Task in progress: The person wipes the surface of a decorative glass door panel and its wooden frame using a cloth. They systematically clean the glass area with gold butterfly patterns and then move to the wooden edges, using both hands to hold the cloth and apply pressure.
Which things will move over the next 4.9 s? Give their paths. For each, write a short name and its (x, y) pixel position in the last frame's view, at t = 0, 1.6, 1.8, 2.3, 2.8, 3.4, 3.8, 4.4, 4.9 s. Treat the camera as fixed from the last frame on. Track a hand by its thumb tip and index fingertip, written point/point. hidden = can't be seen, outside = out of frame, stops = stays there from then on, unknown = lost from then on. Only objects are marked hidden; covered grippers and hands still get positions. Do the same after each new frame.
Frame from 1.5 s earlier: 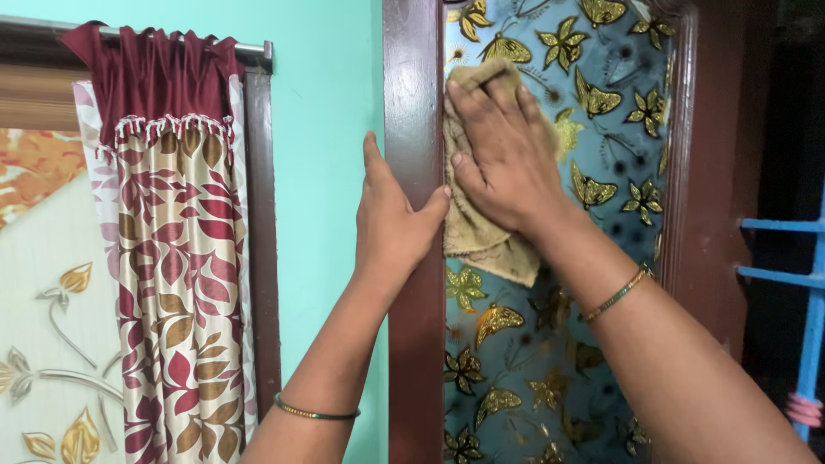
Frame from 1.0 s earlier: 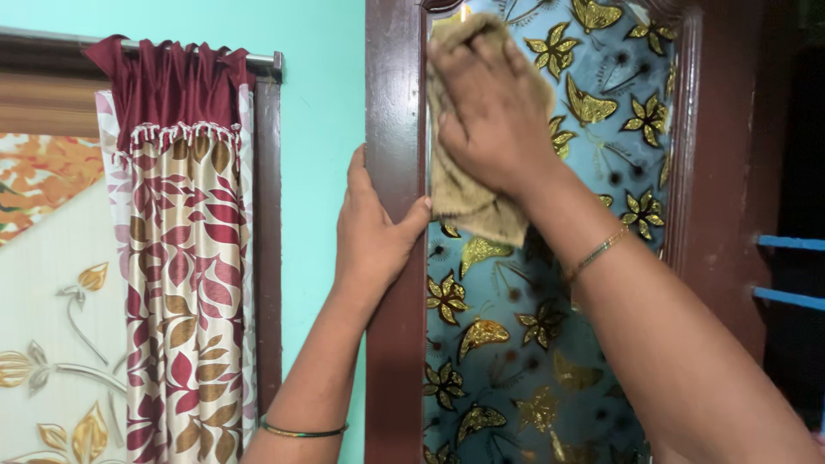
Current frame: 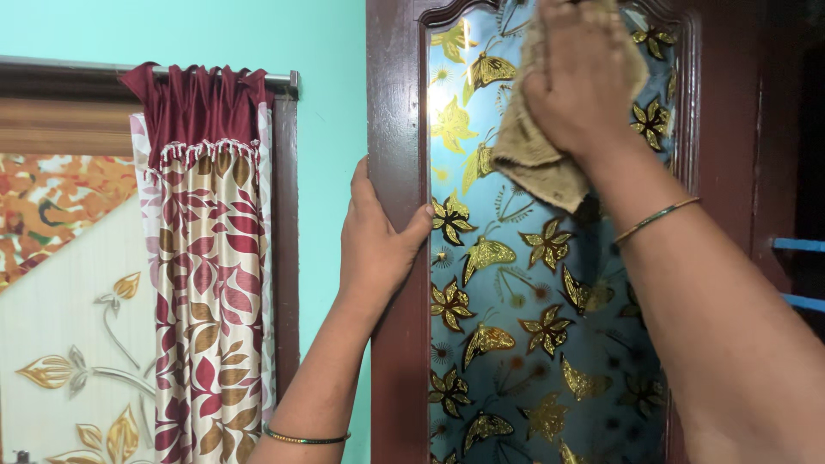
beige cleaning cloth: (567, 101) hidden (515, 104) (494, 184) (568, 186) (537, 111) (576, 105) (619, 156) (550, 129)
left hand: (429, 209)/(361, 153) (425, 208)/(358, 154) (427, 207)/(364, 155) (424, 203)/(359, 154) (432, 150)/(345, 88) (427, 148)/(356, 95) (428, 149)/(352, 95) stops

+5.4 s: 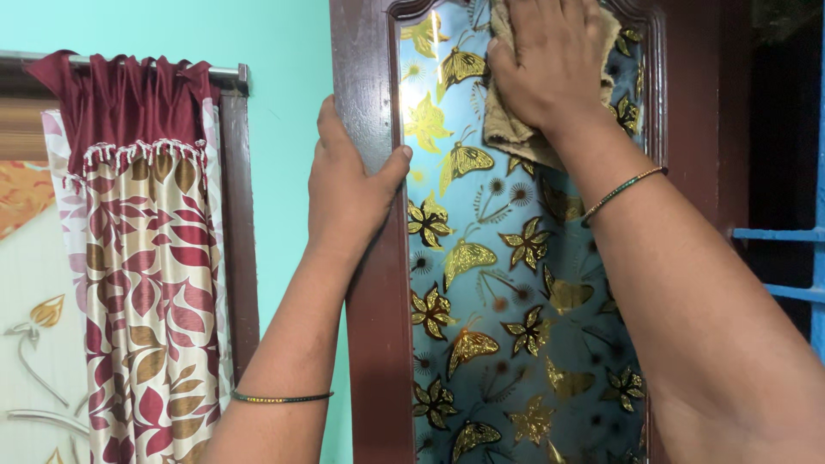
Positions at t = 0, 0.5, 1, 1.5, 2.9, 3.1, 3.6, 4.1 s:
beige cleaning cloth: (549, 70) (492, 98) (466, 155) (478, 225) (550, 75) (550, 77) (509, 159) (482, 227)
left hand: (405, 154)/(324, 97) (404, 137)/(327, 98) (398, 130)/(330, 97) (415, 135)/(325, 98) (403, 135)/(315, 79) (408, 134)/(313, 72) (419, 163)/(332, 137) (409, 196)/(350, 203)
right hand: (492, 51)/outside (434, 100)/(435, 22) (414, 174)/(400, 101) (442, 251)/(406, 191) (498, 72)/outside (507, 66)/outside (451, 167)/(451, 84) (434, 241)/(415, 160)

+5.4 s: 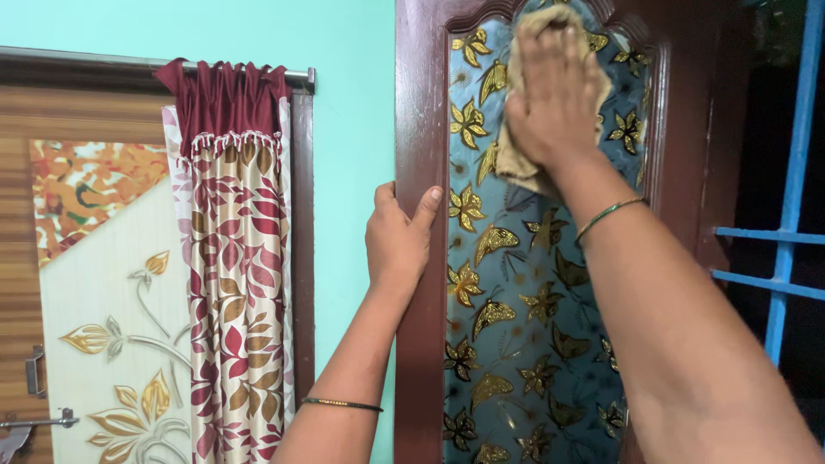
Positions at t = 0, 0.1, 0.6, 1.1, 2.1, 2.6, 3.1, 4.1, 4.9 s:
beige cleaning cloth: (552, 98) (560, 89) (581, 116) (604, 126) (561, 234) (574, 166) (599, 132) (498, 118) (495, 231)
right hand: (514, 96)/(526, 29) (524, 85)/(539, 16) (548, 109)/(567, 41) (575, 113)/(606, 52) (517, 234)/(530, 173) (527, 171)/(536, 108) (559, 118)/(585, 58) (453, 122)/(457, 54) (455, 248)/(445, 187)

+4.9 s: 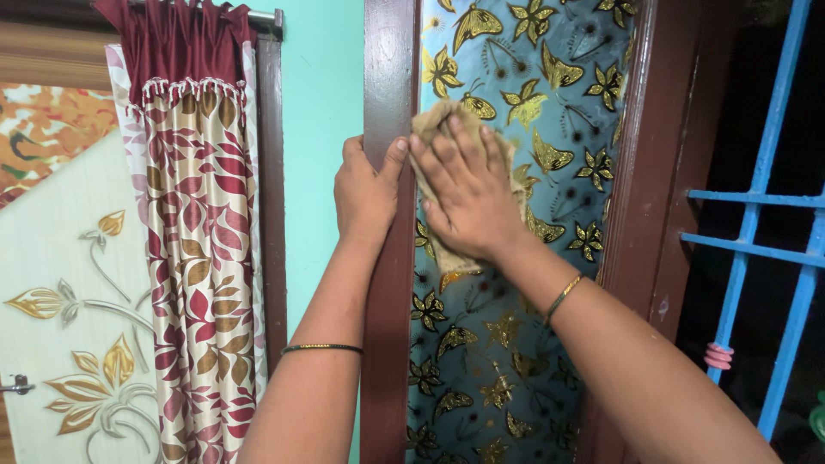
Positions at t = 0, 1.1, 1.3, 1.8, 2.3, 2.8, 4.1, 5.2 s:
beige cleaning cloth: (467, 184) (525, 60) (540, 41) (559, 62) (583, 96) (539, 96) (509, 162) (576, 183)
left hand: (403, 139)/(371, 142) (405, 144)/(369, 148) (420, 157)/(369, 150) (418, 155)/(365, 148) (416, 156)/(363, 148) (418, 152)/(365, 144) (414, 154)/(369, 151) (412, 169)/(364, 172)
right hand: (426, 201)/(417, 136) (476, 62)/outside (491, 34)/outside (516, 59)/outside (548, 79)/(585, 13) (499, 79)/(530, 12) (469, 177)/(457, 113) (539, 169)/(572, 108)

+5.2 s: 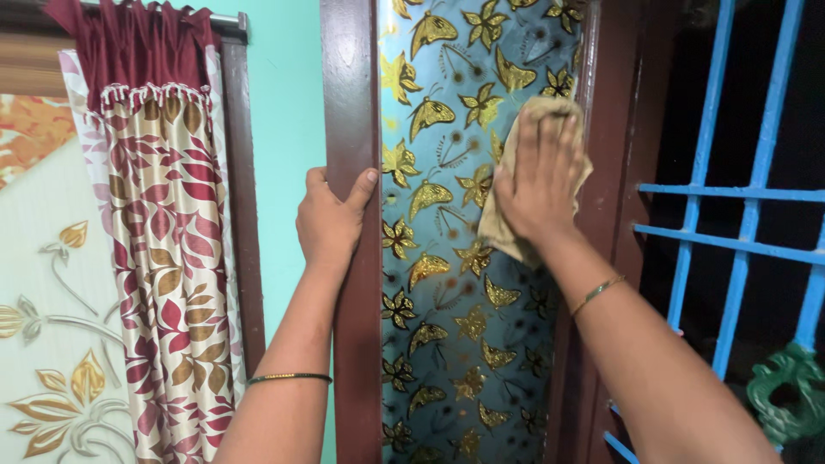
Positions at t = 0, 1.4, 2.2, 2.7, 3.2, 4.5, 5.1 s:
beige cleaning cloth: (535, 180) (437, 158) (441, 245) (428, 206) (429, 158) (441, 167) (538, 136)
left hand: (377, 171)/(331, 176) (360, 194)/(338, 203) stops
right hand: (501, 168)/(528, 109) (411, 172)/(383, 118) (422, 260)/(383, 222) (402, 217)/(379, 155) (380, 159)/(379, 102) (398, 173)/(392, 110) (502, 122)/(528, 63)

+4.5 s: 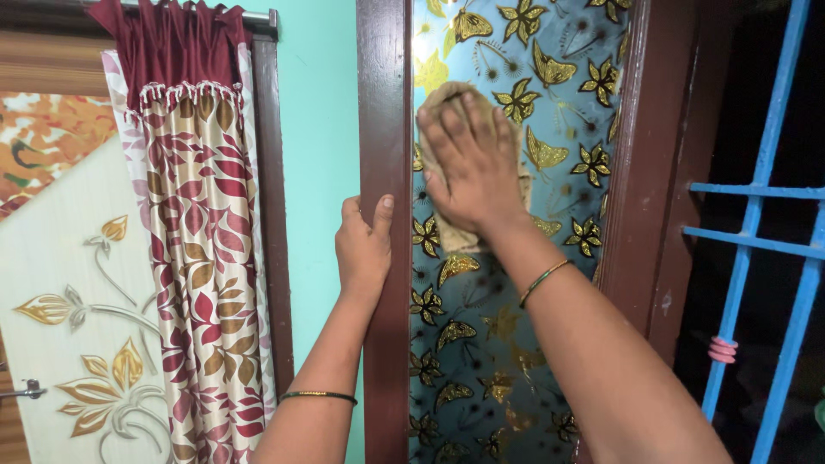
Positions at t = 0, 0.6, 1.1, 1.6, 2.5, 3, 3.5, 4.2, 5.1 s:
beige cleaning cloth: (473, 166) (575, 134) (573, 203) (571, 257) (480, 215) (460, 262) (457, 335) (510, 231) (559, 311)
left hand: (389, 197)/(368, 201) (387, 199)/(367, 203) (388, 199)/(367, 203) (397, 208)/(362, 208) (382, 256)/(369, 263) (380, 256)/(371, 261) (381, 257)/(370, 260) (380, 256)/(370, 257) (396, 262)/(374, 259)
right hand: (429, 173)/(425, 109) (537, 119)/(566, 57) (535, 192)/(566, 135) (530, 245)/(557, 191) (436, 218)/(434, 161) (417, 273)/(407, 221) (416, 348)/(406, 301) (465, 231)/(479, 174) (519, 300)/(548, 255)

